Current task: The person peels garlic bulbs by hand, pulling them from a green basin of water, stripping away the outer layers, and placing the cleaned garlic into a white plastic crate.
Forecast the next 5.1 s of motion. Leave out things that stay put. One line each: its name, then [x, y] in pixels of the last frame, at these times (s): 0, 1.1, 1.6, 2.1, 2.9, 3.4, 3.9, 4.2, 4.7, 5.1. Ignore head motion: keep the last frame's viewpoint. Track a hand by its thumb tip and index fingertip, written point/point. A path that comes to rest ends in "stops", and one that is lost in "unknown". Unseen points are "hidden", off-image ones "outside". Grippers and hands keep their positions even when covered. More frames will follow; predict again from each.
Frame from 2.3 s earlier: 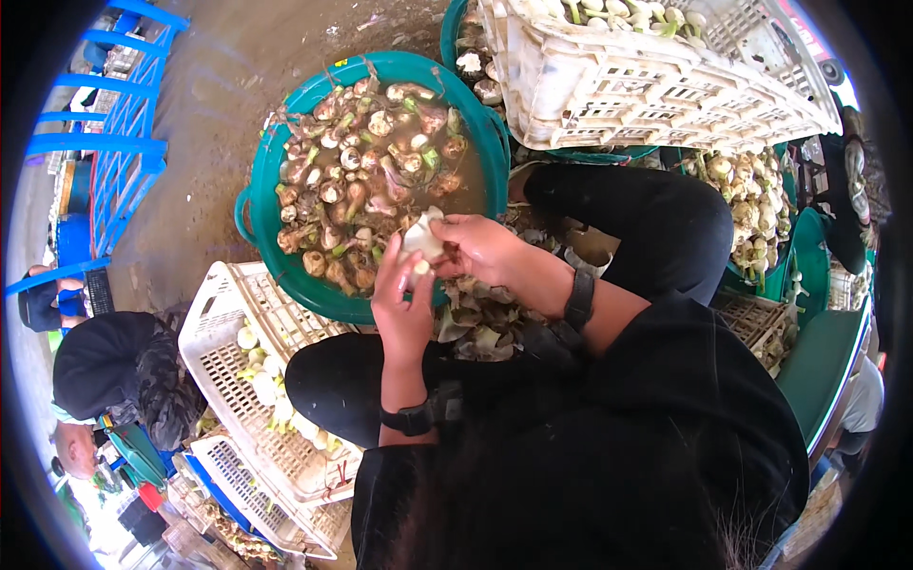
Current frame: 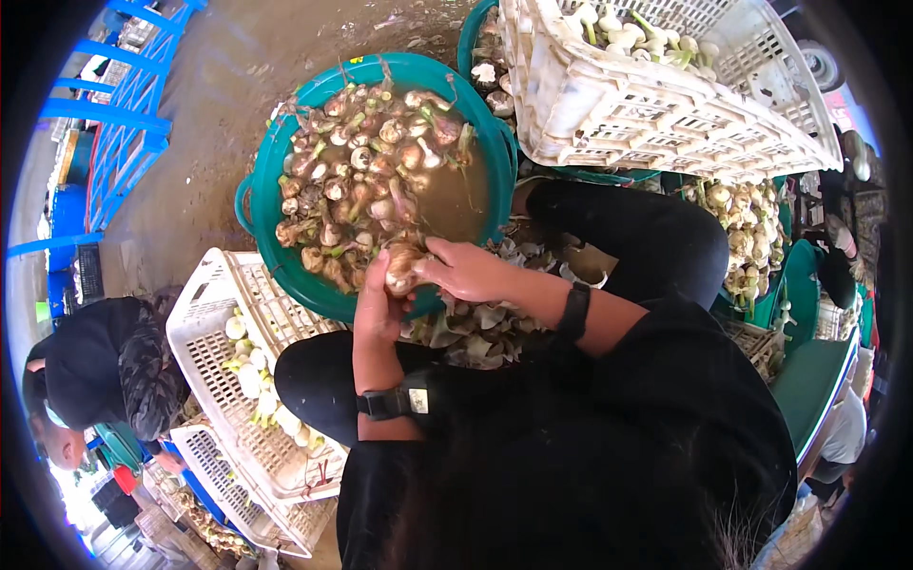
large garlic bulb: [404, 266] [426, 290] [394, 269] [378, 272] [387, 278] [372, 296] [356, 288] [407, 286] [378, 276] [388, 284]
left hand: [385, 246]/[408, 251] [428, 267]/[424, 251] [376, 272]/[380, 249] [343, 272]/[358, 257] [352, 273]/[358, 277] [323, 285]/[359, 261] [326, 287]/[349, 265] [369, 288]/[372, 287] [333, 289]/[360, 260] [345, 290]/[376, 272]
right hand: [428, 259]/[439, 260] [441, 254]/[448, 255] [466, 220]/[432, 214] [515, 256]/[531, 248] [420, 290]/[442, 288] [481, 276]/[500, 267] [450, 227]/[465, 267] [407, 240]/[405, 275] [418, 300]/[447, 292] [446, 236]/[459, 250]

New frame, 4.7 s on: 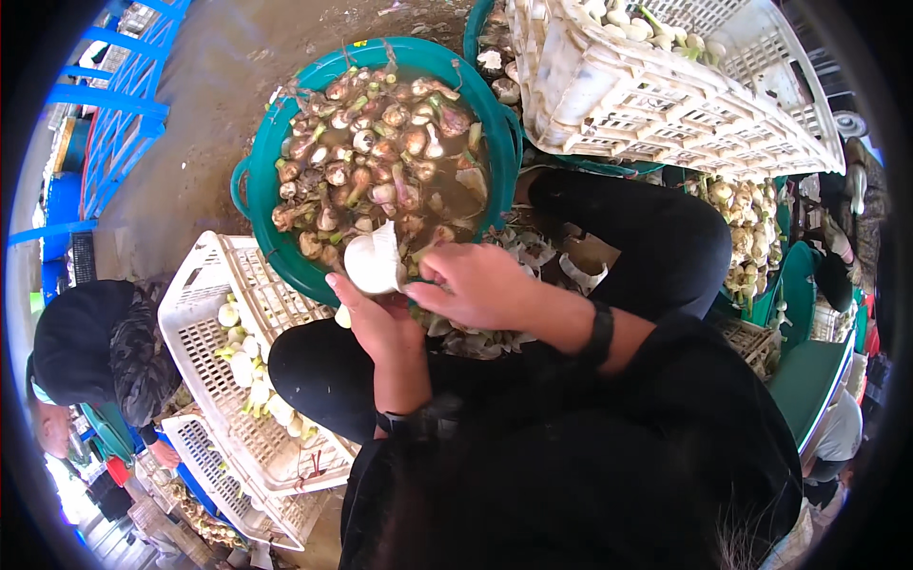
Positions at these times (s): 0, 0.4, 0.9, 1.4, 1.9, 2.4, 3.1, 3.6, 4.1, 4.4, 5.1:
large garlic bulb: [375, 262] [385, 272] [369, 280] [351, 297] hidden hidden hidden hidden hidden hidden hidden
garlic bulb: hidden hidden hidden hidden hidden [408, 254] [426, 266] [442, 249] [358, 259] [385, 286] hidden
garlic bulb: hidden hidden hidden hidden hidden hidden hidden hidden [435, 239] [425, 244] [402, 254]
left hand: [328, 276]/[356, 247] [341, 277]/[372, 259] [357, 267]/[374, 254] [345, 290]/[357, 279] [341, 267]/[356, 261] [395, 232]/[404, 238] [423, 252]/[420, 237] [431, 267]/[434, 247] [330, 261]/[342, 256] [342, 263]/[353, 261] [276, 335]/[267, 323]
right hand: [417, 287]/[446, 279] [445, 222]/[458, 237] [452, 177]/[459, 204] [390, 273]/[395, 262] [464, 185]/[467, 186] [439, 268]/[446, 263] [439, 261]/[448, 261] [454, 236]/[439, 237] [516, 277]/[512, 260] [417, 279]/[410, 268] [433, 252]/[433, 240]

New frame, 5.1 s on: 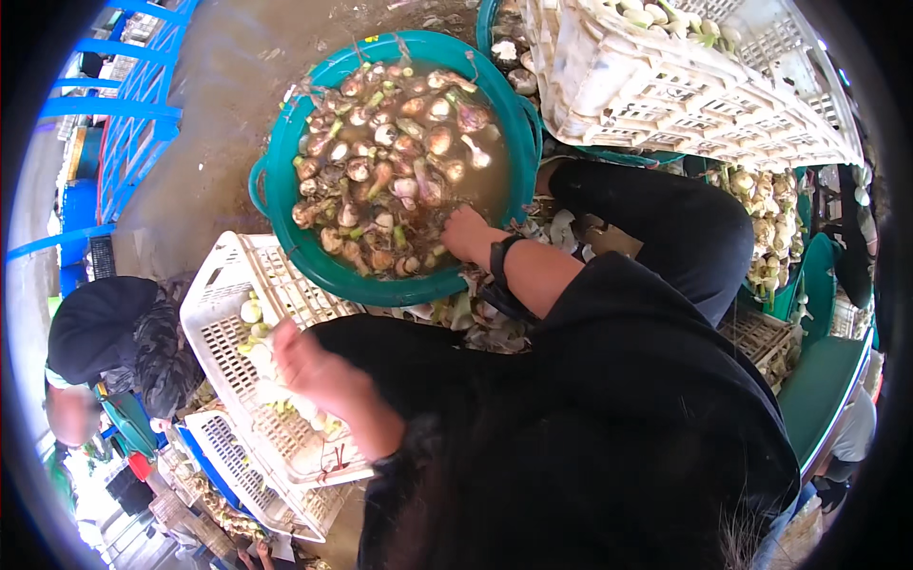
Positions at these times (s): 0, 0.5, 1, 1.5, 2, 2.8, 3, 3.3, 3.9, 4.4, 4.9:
garlic bulb: [423, 249] [409, 256] [433, 256] [402, 243] [404, 245] hidden hidden hidden hidden hidden hidden
garlic bulb: hidden hidden hidden hidden hidden hidden [428, 243] [439, 256] [460, 255] [409, 259] hidden
left hand: [299, 332]/[290, 320] [406, 239]/[410, 235] [446, 265]/[432, 234] [390, 262]/[390, 251] [416, 266]/[400, 264] [314, 312]/[331, 291] [433, 236]/[406, 227] [436, 235]/[433, 251] [454, 271]/[459, 245] [376, 254]/[401, 261] [394, 237]/[417, 234]
right hand: [455, 245]/[454, 233] [453, 266]/[465, 264] [451, 250]/[456, 265] [490, 260]/[482, 275] [436, 254]/[453, 251] [460, 194]/[460, 186] [426, 248]/[429, 252] [465, 273]/[465, 266] [459, 237]/[459, 251] [541, 273]/[553, 249] [440, 148]/[446, 142]

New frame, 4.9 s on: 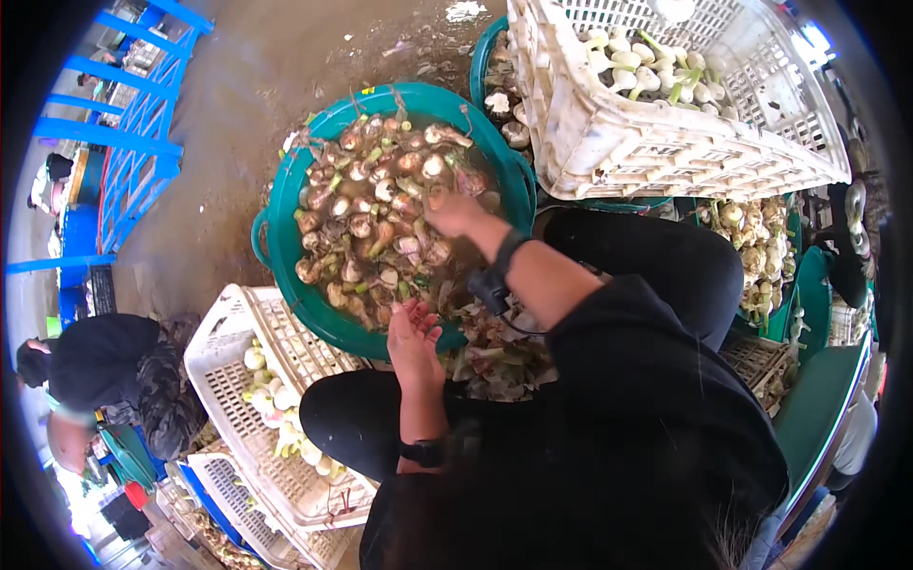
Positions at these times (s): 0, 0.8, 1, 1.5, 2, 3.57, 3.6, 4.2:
garlic bulb: hidden [435, 322] [442, 321] [461, 318] [420, 321] [412, 331] [428, 326] hidden
left hand: [391, 302]/[413, 296] [425, 305]/[437, 315] [429, 309]/[439, 310] [444, 329]/[442, 300] [394, 316]/[397, 318] [356, 323]/[389, 327] [363, 322]/[395, 326] [390, 316]/[392, 317]
right hand: [430, 208]/[436, 201] [455, 337]/[465, 330] [452, 327]/[460, 321] [451, 292]/[447, 304] [487, 316]/[475, 292] [459, 316]/[444, 317] [446, 291]/[430, 304] [452, 278]/[448, 265]

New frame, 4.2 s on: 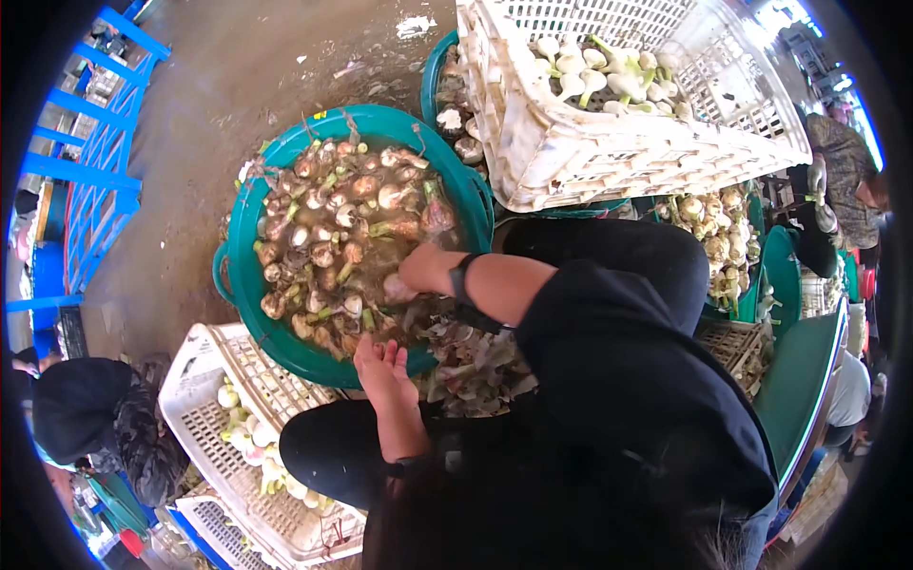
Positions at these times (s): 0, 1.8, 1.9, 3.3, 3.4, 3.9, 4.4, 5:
garlic bulb: [399, 286] [379, 346] [388, 350] [380, 348] [385, 349] hidden hidden hidden
left hand: [365, 332]/[366, 333] [340, 334]/[349, 326] [347, 332]/[353, 327] [333, 335]/[358, 329] [353, 338]/[366, 334] [313, 360]/[307, 360] [378, 323]/[390, 325] [410, 319]/[394, 303]
right hand: [424, 290]/[419, 276] [457, 350]/[438, 306] [436, 353]/[414, 313] [503, 350]/[501, 328] [464, 370]/[454, 330] [409, 288]/[398, 276] [448, 316]/[418, 298] [425, 338]/[439, 334]

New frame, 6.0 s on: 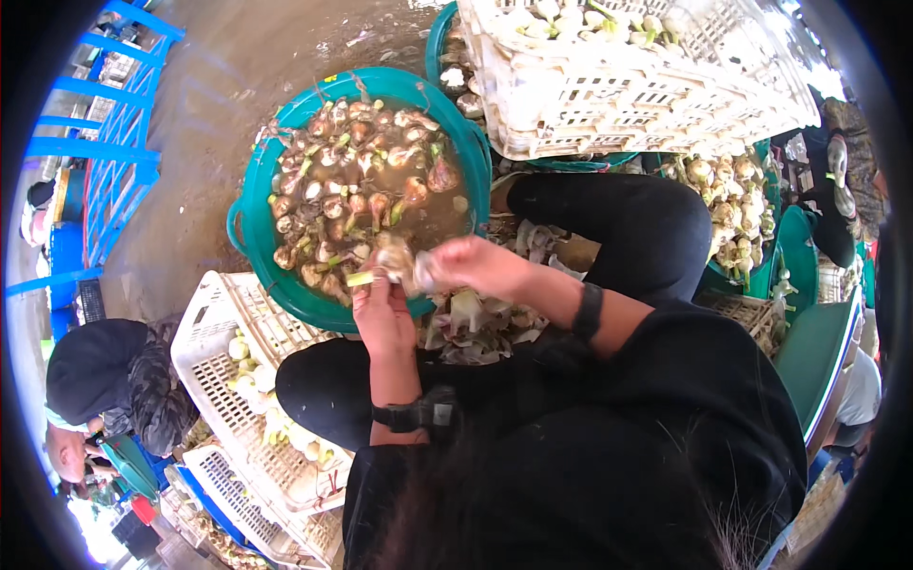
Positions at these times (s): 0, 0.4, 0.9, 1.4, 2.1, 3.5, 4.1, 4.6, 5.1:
garlic bulb: [392, 261] [400, 275] [384, 282] [393, 290] hidden hidden hidden hidden hidden
garlic bulb: hidden hidden hidden hidden hidden [417, 259] [365, 285] [257, 385] hidden
purplish garlic bulb: [442, 174] [442, 174] [442, 174] [442, 174] [442, 174] [442, 174] [442, 174] [442, 174] [399, 270]
left hand: [380, 272]/[375, 257] [379, 273]/[373, 257] [354, 275]/[371, 281] [376, 281]/[386, 282] [387, 269]/[379, 275] [399, 271]/[387, 247] [336, 286]/[342, 287] [242, 388]/[249, 357] [368, 253]/[390, 253]
right hand: [437, 271]/[432, 278] [411, 271]/[398, 247] [507, 274]/[501, 259] [441, 275]/[437, 255] [409, 218]/[409, 211] [433, 244]/[426, 250] [396, 282]/[426, 278] [410, 283]/[402, 259] [414, 263]/[428, 264]

